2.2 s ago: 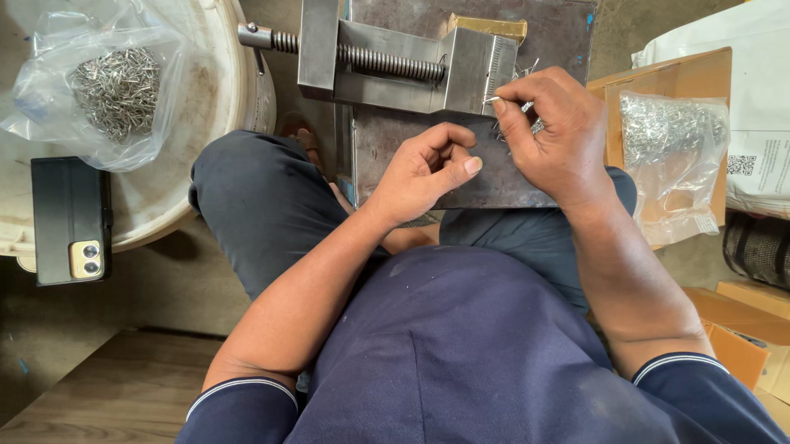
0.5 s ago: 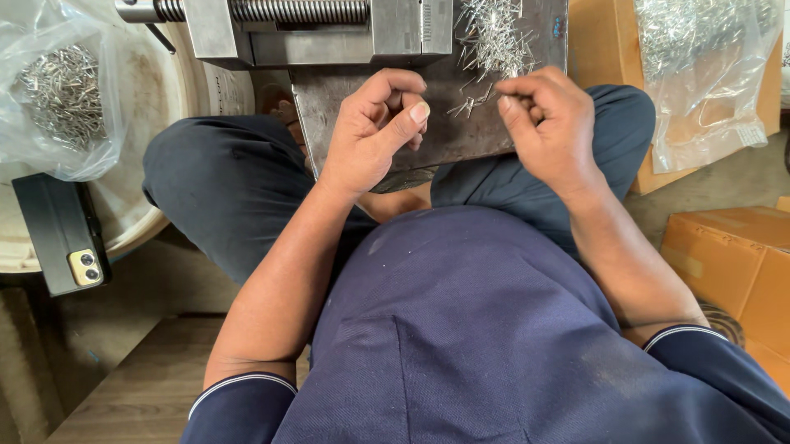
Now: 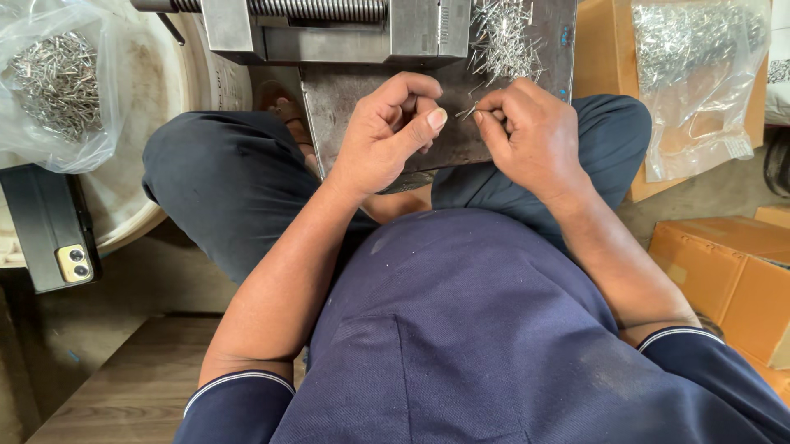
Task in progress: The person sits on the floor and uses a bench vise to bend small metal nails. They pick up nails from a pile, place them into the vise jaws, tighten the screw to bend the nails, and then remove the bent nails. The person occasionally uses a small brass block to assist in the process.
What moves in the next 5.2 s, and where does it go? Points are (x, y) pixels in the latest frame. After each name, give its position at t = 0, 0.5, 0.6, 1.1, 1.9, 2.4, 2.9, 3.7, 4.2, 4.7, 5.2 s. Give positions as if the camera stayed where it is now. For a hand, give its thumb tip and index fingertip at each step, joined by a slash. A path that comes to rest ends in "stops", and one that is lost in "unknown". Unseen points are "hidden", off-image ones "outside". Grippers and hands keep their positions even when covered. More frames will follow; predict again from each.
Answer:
small metal nail: (472, 110) (463, 98) (459, 102) (449, 111) (442, 111) (445, 113) (448, 61) hidden hidden hidden hidden
small metal nail: hidden hidden hidden hidden hidden hidden hidden hidden hidden (425, 127) (445, 137)
left hand: (440, 116)/(442, 97) (453, 127)/(448, 93) (454, 133)/(448, 88) (449, 122)/(452, 118) (438, 116)/(436, 117) (442, 123)/(437, 119) (419, 104)/(422, 111) (398, 98)/(398, 101) (385, 92)/(386, 93) (396, 90)/(391, 93) (429, 113)/(426, 102)
right hand: (481, 114)/(485, 110) (479, 94)/(476, 93) (477, 94)/(471, 97) (464, 98)/(461, 100) (464, 109)/(456, 104) (454, 110)/(461, 106) (454, 59)/(464, 54) (467, 85)/(471, 72) (429, 124)/(428, 101) (436, 135)/(435, 126) (453, 133)/(453, 133)

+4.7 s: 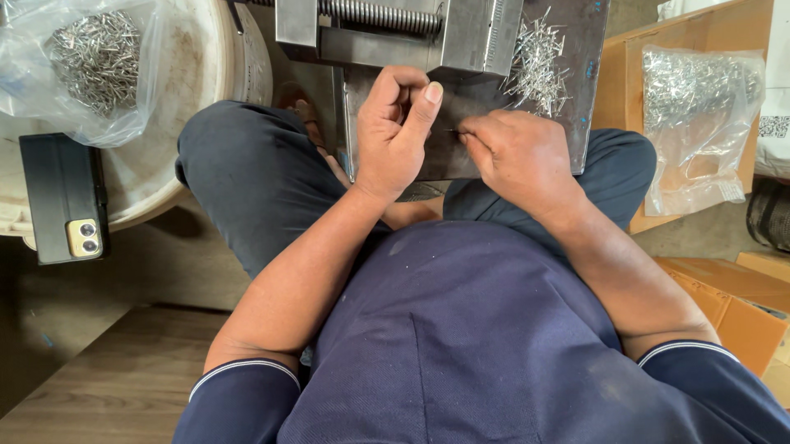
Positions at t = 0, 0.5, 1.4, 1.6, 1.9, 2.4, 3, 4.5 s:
small metal nail: (454, 131) (473, 142) (501, 70) (497, 71) (494, 72) hidden hidden hidden
small metal nail: hidden hidden hidden hidden hidden (500, 133) (497, 131) (503, 80)
left hand: (435, 91)/(429, 93) (466, 117)/(464, 106) (477, 139)/(482, 90) (479, 141)/(483, 90) (481, 143)/(483, 91) (479, 127)/(481, 104) (490, 142)/(495, 118) (488, 149)/(493, 93)
right hand: (465, 139)/(465, 130) (482, 139)/(481, 139) (515, 73)/(523, 73) (507, 71)/(513, 71) (508, 73)/(512, 66) (510, 137)/(513, 128) (514, 129)/(511, 127) (509, 84)/(511, 69)

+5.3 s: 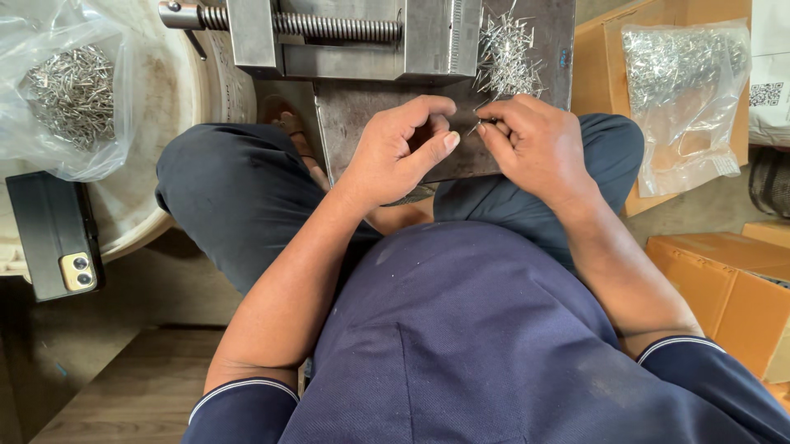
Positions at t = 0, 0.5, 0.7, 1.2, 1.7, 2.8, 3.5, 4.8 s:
small metal nail: (474, 127) (468, 128) (461, 134) (463, 133) (470, 90) (458, 80) hidden hidden
left hand: (454, 140)/(452, 112) (461, 141)/(456, 134) (459, 145)/(451, 147) (458, 146)/(453, 145) (455, 143)/(452, 96) (458, 149)/(457, 93) (442, 146)/(437, 87) outside
right hand: (484, 127)/(485, 116) (476, 125)/(481, 122) (469, 129)/(477, 124) (474, 133)/(475, 120) (484, 92)/(492, 89) (465, 80)/(472, 75) (501, 133)/(502, 123) (504, 139)/(503, 131)

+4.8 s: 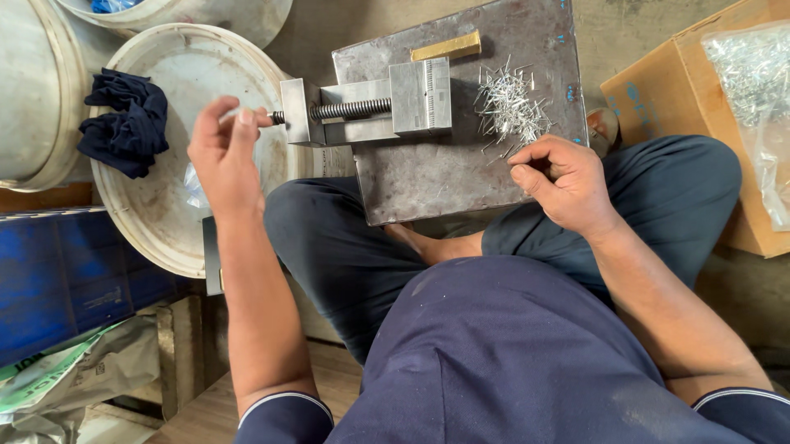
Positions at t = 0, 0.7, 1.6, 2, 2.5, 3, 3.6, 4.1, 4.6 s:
steel screw vise: (358, 109) (367, 101) (358, 106) (352, 105) (348, 99) (336, 110) (352, 123) (356, 124) (368, 132)
hexagonal brass block: (446, 48) (446, 48) (446, 48) (446, 48) (446, 48) (424, 52) (538, 14) (549, 85) (483, 204)
left hand: (247, 112)/(239, 97) (272, 68)/(259, 72) (278, 68)/(278, 86) (275, 75)/(274, 92) (269, 70)/(265, 83) (313, 99)/(265, 49) (422, 168)/(419, 71) (426, 171)/(417, 64) (433, 132)/(381, 22)
right hand: (518, 172)/(516, 166) (458, 170)/(460, 156) (389, 135)/(384, 92) (382, 129)/(381, 91) (364, 130)/(363, 74) (444, 46)/(425, 19) outside (546, 72)/(534, 74) (462, 206)/(467, 179)

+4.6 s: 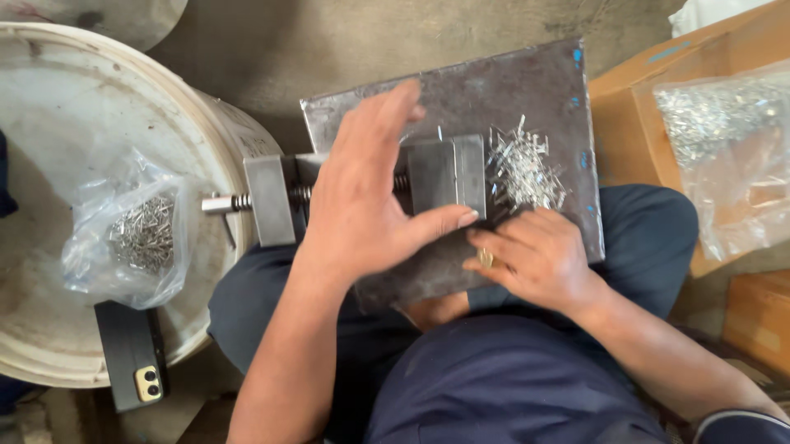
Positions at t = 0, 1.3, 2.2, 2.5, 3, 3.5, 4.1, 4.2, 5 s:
steel screw vise: (358, 189) (358, 189) (358, 189) (358, 189) (358, 189) (358, 189) (371, 206) (371, 202) (362, 188)
hexagonal brass block: (489, 257) (511, 248) stops
small metal nail: (439, 133) (439, 133) (459, 114) (465, 108) (523, 152) hidden hidden hidden hidden
left hand: (466, 213)/(407, 86) (443, 186)/(373, 79) (436, 164)/(318, 60) (449, 173)/(313, 55) (422, 199)/(375, 155) (187, 214)/(198, 207) (239, 198)/(256, 211) (240, 195)/(258, 209) (236, 188)/(253, 188)
right hand: (473, 266)/(479, 238) (494, 134)/(446, 126) (455, 115)/(424, 112) (468, 97)/(464, 87) (526, 160)/(522, 148) (599, 191)/(606, 180) (591, 210)/(596, 201) (590, 216)/(596, 210) (409, 161)/(404, 154)

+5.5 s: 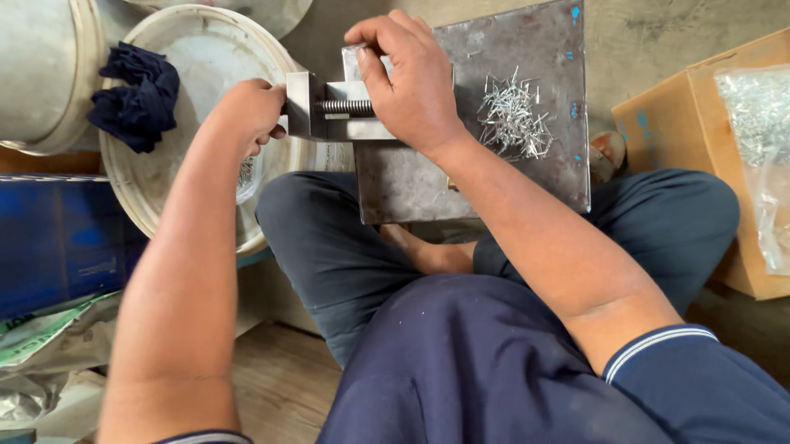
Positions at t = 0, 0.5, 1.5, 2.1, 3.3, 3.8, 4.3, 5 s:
steel screw vise: (360, 107) (358, 116) (367, 112) (371, 111) (377, 119) (376, 128) (381, 127) (326, 51)
small metal nail: hidden hidden hidden hidden (444, 75) (444, 75) (449, 74) (490, 100)
left hand: (280, 101)/(278, 116) (252, 97)/(249, 94) (260, 86)/(277, 101) (264, 84)/(281, 99) (232, 68)/(261, 83) (222, 64)/(258, 76) (228, 54)/(262, 65) (370, 54)/(361, 36)
right hand: (366, 58)/(358, 46) (427, 48)/(427, 40) (441, 69)/(416, 54) (448, 77)/(406, 60) (487, 96)/(455, 85) (533, 44)/(527, 31) (471, 66)/(458, 56) (494, 73)/(491, 82)

